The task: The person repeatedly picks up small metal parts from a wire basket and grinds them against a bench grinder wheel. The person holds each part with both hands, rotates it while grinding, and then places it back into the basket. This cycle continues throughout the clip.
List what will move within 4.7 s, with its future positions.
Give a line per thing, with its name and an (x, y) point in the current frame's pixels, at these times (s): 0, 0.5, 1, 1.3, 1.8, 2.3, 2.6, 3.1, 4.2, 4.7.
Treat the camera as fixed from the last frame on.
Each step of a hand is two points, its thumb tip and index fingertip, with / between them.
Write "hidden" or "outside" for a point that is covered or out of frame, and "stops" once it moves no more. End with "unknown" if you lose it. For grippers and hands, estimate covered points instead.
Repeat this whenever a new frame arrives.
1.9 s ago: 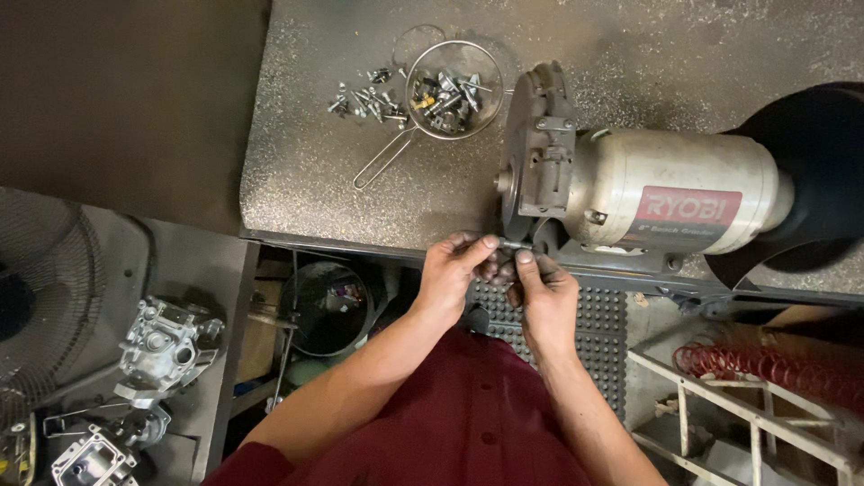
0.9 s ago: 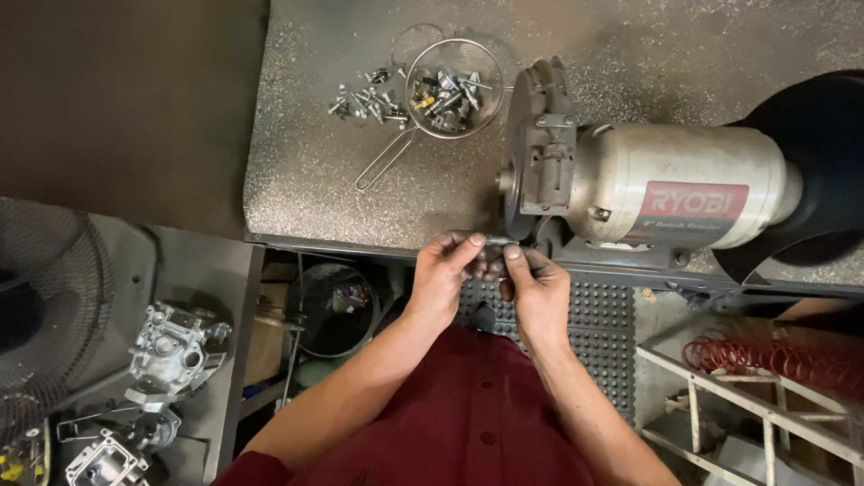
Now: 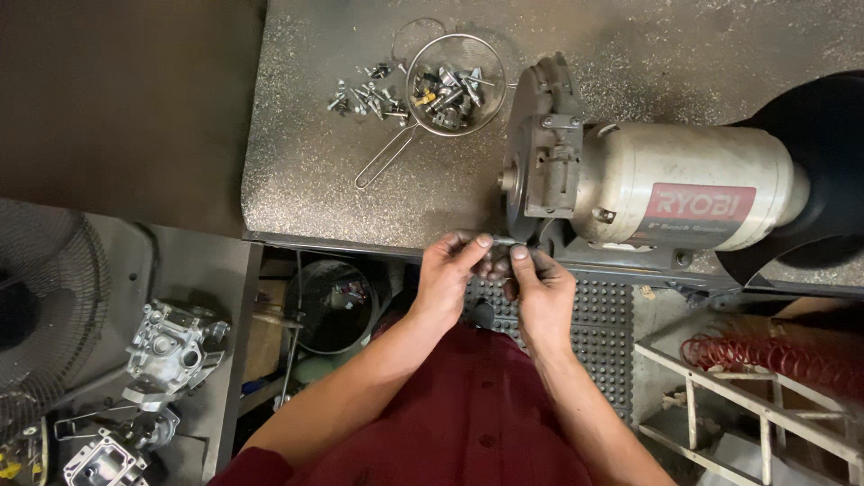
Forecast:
right hand: (519, 247)/(504, 263) (524, 252)/(510, 263) (525, 252)/(511, 263) (523, 251)/(508, 259) (527, 247)/(520, 257) (536, 246)/(527, 258) (535, 244)/(524, 258) (529, 246)/(520, 258) (539, 243)/(529, 259) (531, 246)/(522, 260)

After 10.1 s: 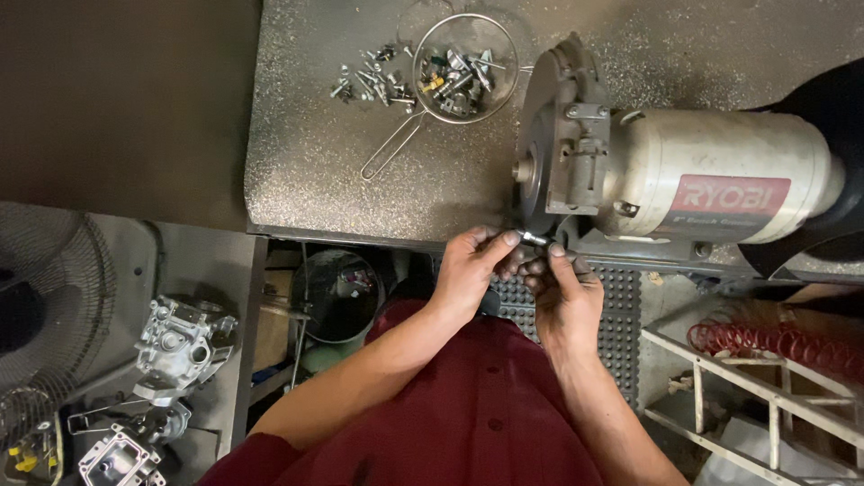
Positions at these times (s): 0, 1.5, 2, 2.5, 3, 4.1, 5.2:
right hand: (553, 244)/(546, 256) (550, 247)/(545, 257) (546, 253)/(542, 256) (553, 251)/(545, 260) (559, 248)/(552, 260) (558, 251)/(550, 255) (535, 244)/(530, 253)

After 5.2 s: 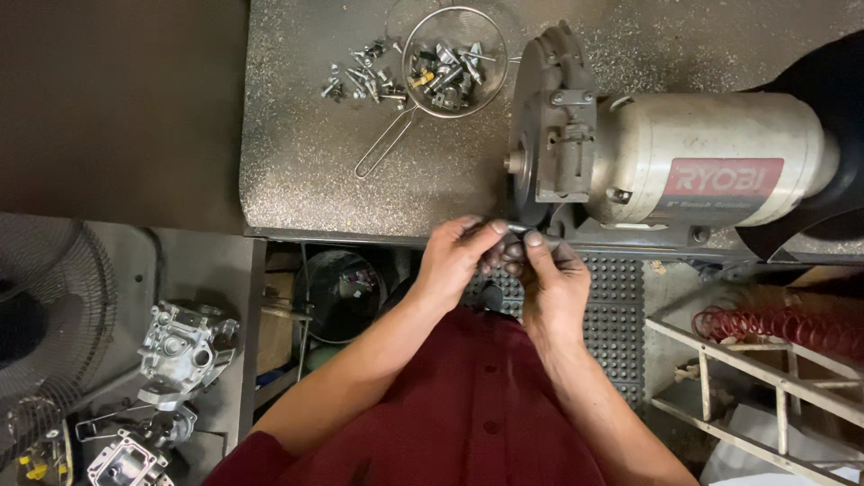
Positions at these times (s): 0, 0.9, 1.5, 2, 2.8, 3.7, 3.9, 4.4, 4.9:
left hand: (503, 225)/(501, 241) (514, 229)/(514, 239) (495, 226)/(494, 240) (505, 236)/(505, 237) (504, 239)/(502, 233) (505, 235)/(507, 235) (507, 229)/(508, 238) (504, 229)/(500, 240) (524, 230)/(518, 241)
right hand: (528, 234)/(524, 244) (542, 235)/(535, 245) (520, 232)/(516, 241) (537, 234)/(531, 243) (533, 235)/(526, 240) (536, 235)/(532, 244) (537, 232)/(532, 239) (532, 231)/(529, 239) (550, 236)/(545, 244)

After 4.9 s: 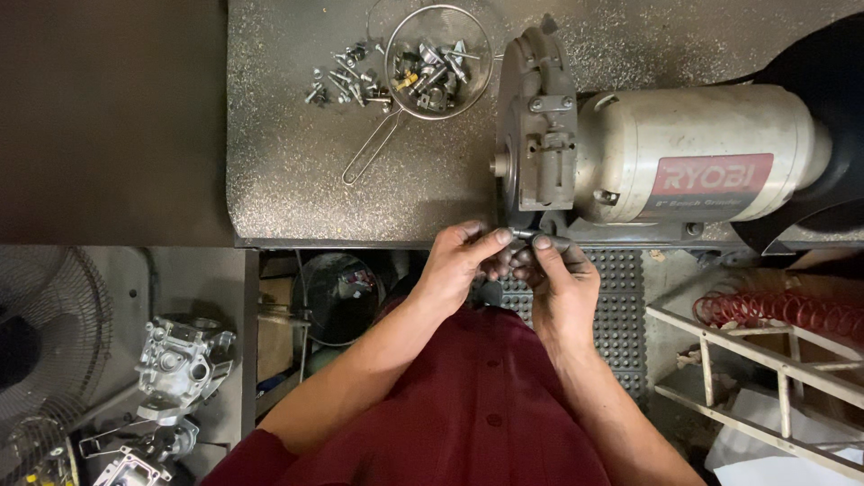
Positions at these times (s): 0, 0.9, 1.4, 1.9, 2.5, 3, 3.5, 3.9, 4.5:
left hand: (513, 234)/(508, 245) (514, 234)/(512, 241) (509, 242)/(508, 242) (511, 232)/(509, 237) (509, 237)/(505, 241) (508, 239)/(505, 241) (511, 234)/(504, 237) (511, 235)/(505, 238) (502, 225)/(496, 231)
right hand: (540, 238)/(536, 247) (543, 237)/(539, 247) (542, 241)/(535, 242) (539, 240)/(533, 244) (536, 248)/(531, 250) (530, 253)/(527, 249) (529, 244)/(525, 247) (532, 245)/(528, 246) (523, 233)/(516, 234)

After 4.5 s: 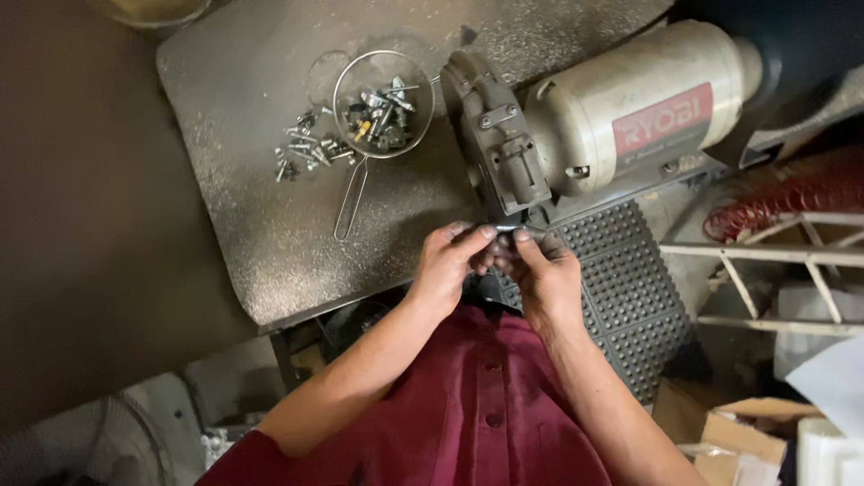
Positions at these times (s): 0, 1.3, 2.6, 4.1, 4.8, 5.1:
small cylindrical metal fitting: (506, 228) (484, 233) (502, 240) (511, 247) (512, 229) (499, 232)
left hand: (494, 231)/(490, 238) (474, 237)/(476, 245) (502, 265)/(504, 263) (498, 258)/(502, 263) (496, 238)/(498, 242) (482, 239)/(484, 240)
right hand: (516, 232)/(510, 235) (501, 236)/(498, 240) (502, 240)/(503, 255) (504, 255)/(511, 246) (526, 237)/(523, 239) (511, 238)/(508, 240)

